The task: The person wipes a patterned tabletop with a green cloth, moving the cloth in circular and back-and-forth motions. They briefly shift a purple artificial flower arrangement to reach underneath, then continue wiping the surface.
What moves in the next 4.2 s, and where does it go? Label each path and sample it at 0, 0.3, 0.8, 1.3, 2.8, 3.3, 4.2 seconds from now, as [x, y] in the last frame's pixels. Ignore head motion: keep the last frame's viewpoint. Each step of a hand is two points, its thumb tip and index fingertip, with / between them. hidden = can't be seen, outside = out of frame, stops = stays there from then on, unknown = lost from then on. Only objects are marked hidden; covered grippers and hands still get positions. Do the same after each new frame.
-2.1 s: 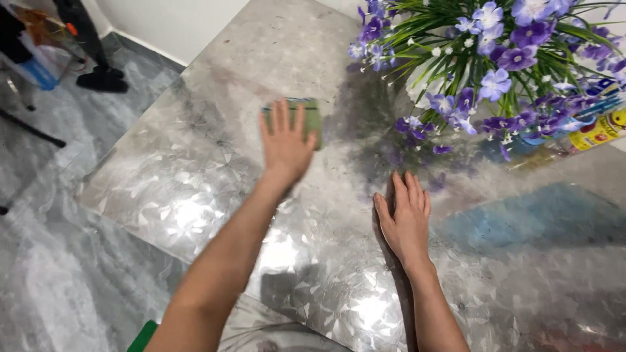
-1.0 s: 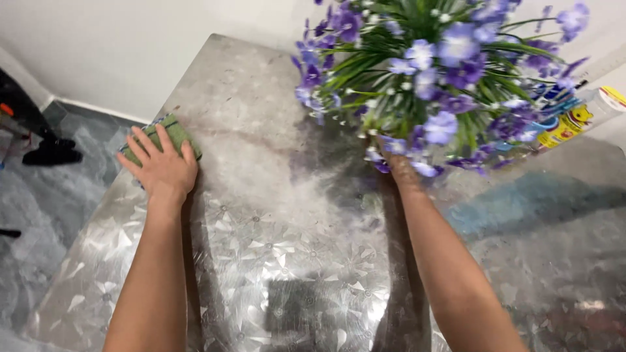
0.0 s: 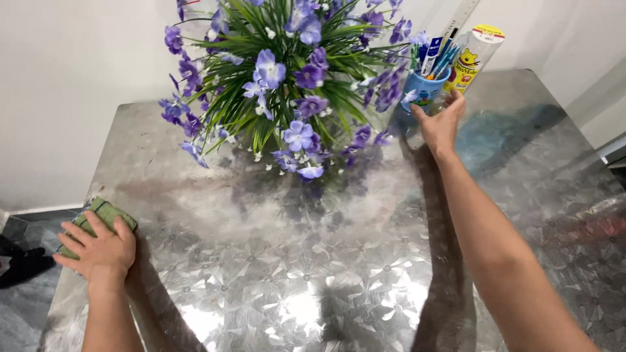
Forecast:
green cloth: [98, 233] [98, 239] [155, 257] [180, 263] [184, 247] [219, 259] [67, 261]
purple artificial flowers in white vase: [286, 78] [286, 78] [286, 78] [269, 76] [320, 66] stops
blue pen holder with pens: [423, 90] [421, 90] [399, 95] [387, 95] stops
left hand: [116, 223]/[85, 216] [118, 228]/[87, 221] [180, 253]/[150, 237] [211, 257]/[178, 240] [208, 240]/[184, 224] [243, 256]/[220, 234] [88, 246]/[55, 242]
right hand: [411, 106]/[452, 91] [403, 104]/[434, 88] [386, 113]/[415, 97] [330, 136]/[320, 131] [300, 150]/[312, 125] [272, 199]/[297, 174] [278, 200]/[298, 172]

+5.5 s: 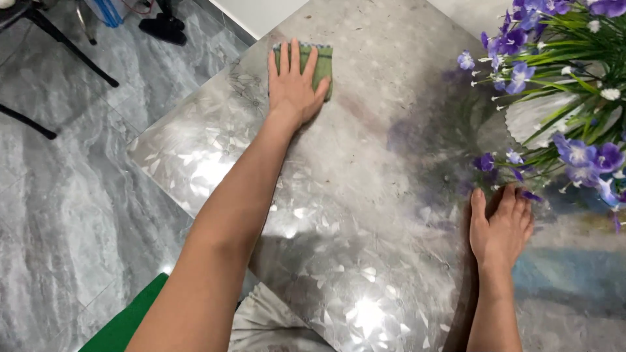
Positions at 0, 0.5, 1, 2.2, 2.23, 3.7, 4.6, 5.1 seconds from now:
green cloth: [301, 72] [296, 55] [227, 122] [296, 40] [296, 38] [262, 139] [307, 89] [266, 204]
left hand: [327, 77]/[312, 47] [316, 62]/[305, 32] [248, 137]/[241, 100] [314, 46]/[307, 15] [315, 45]/[308, 14] [281, 154]/[281, 116] [325, 102]/[323, 71] [283, 227]/[287, 185]

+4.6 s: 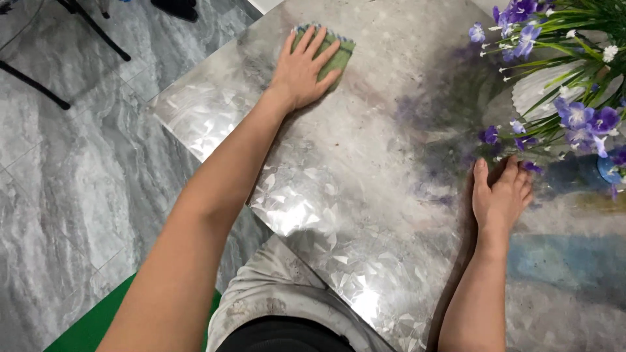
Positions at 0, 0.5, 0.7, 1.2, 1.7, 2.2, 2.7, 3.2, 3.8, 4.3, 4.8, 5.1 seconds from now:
green cloth: [321, 57] [279, 160] [276, 171] [334, 115] [371, 64] [347, 125] [309, 190] [371, 157] [436, 118] [404, 206] [405, 248] [444, 201]
left hand: [337, 70]/[337, 39] [295, 182]/[299, 143] [292, 194]/[296, 155] [348, 134]/[354, 98] [393, 79]/[393, 46] [362, 146]/[369, 112] [325, 218]/[332, 176] [387, 181]/[395, 142] [452, 142]/[461, 108] [419, 233]/[430, 194] [418, 280]/[437, 239] [461, 231]/[470, 192]
right hand: [479, 164]/[513, 160] [478, 170]/[510, 167] [478, 169]/[509, 166] [476, 168]/[509, 165] [475, 170]/[512, 166] [477, 170]/[510, 167] [478, 171]/[512, 169] [487, 178]/[523, 177] [496, 191]/[531, 190] [497, 192]/[532, 190] [498, 195]/[532, 193] [505, 200]/[522, 197]

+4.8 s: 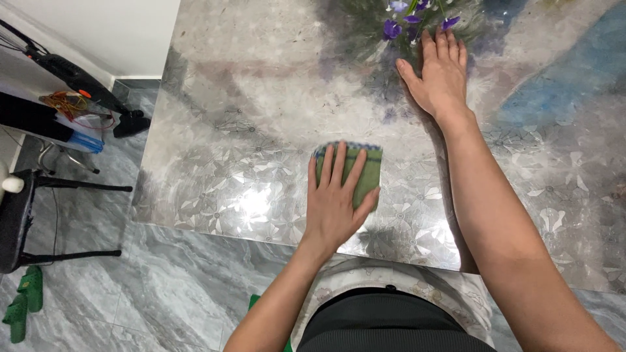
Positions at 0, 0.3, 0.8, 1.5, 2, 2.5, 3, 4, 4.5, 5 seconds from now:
green cloth: [347, 176] [359, 111] [368, 78] [415, 193] [407, 106] [412, 68] [445, 163] [458, 61] [465, 71] [500, 195]
left hand: [377, 189]/[363, 148] [390, 120]/[372, 85] [343, 68]/[334, 42] [349, 70]/[333, 53] [352, 78]/[333, 56] stops
right hand: [401, 63]/[428, 32] [407, 62]/[419, 45] [355, 74]/[353, 53] [379, 208]/[388, 162] [371, 114]/[387, 77] [380, 74]/[398, 40] [405, 171]/[424, 130] [421, 65]/[447, 33] [428, 74]/[452, 41] [454, 201]/[481, 159]

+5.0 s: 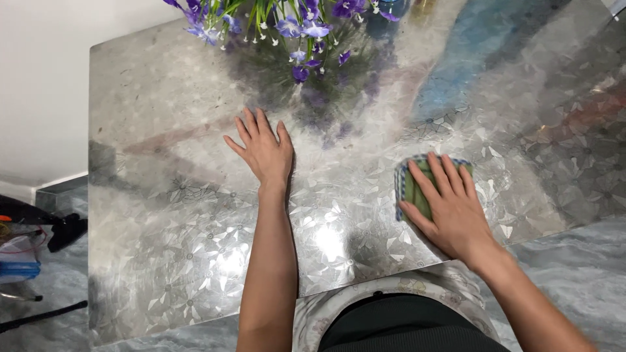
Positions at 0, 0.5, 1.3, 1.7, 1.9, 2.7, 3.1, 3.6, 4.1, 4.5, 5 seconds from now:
green cloth: [433, 188] [413, 129] [400, 75] [451, 150] [474, 182] [435, 64] [431, 52] [473, 135] [497, 169] [469, 92] [459, 47]
right hand: [400, 205]/[408, 162] [380, 137]/[391, 104] [372, 83]/[384, 52] [418, 164]/[428, 125] [439, 193]/[450, 153] [405, 67]/[422, 39] [403, 55]/[419, 30] [440, 143]/[452, 108] [463, 177]/[478, 138] [439, 96]/[455, 65] [430, 45]/[450, 22]

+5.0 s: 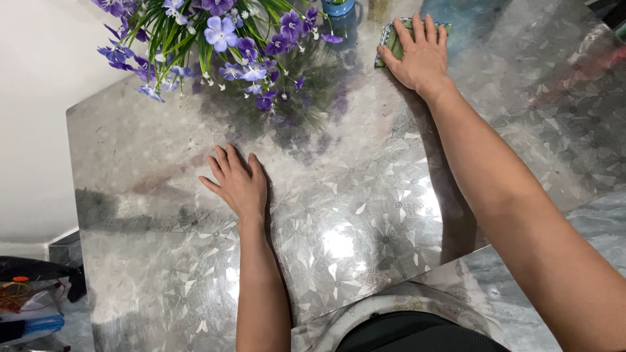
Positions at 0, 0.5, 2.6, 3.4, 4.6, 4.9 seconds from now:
green cloth: [412, 44] [452, 105] outside [363, 71] outside [463, 27]
right hand: [381, 49]/[398, 20] [419, 119]/[428, 82] outside [335, 90]/[340, 56] outside [431, 28]/[458, 3]

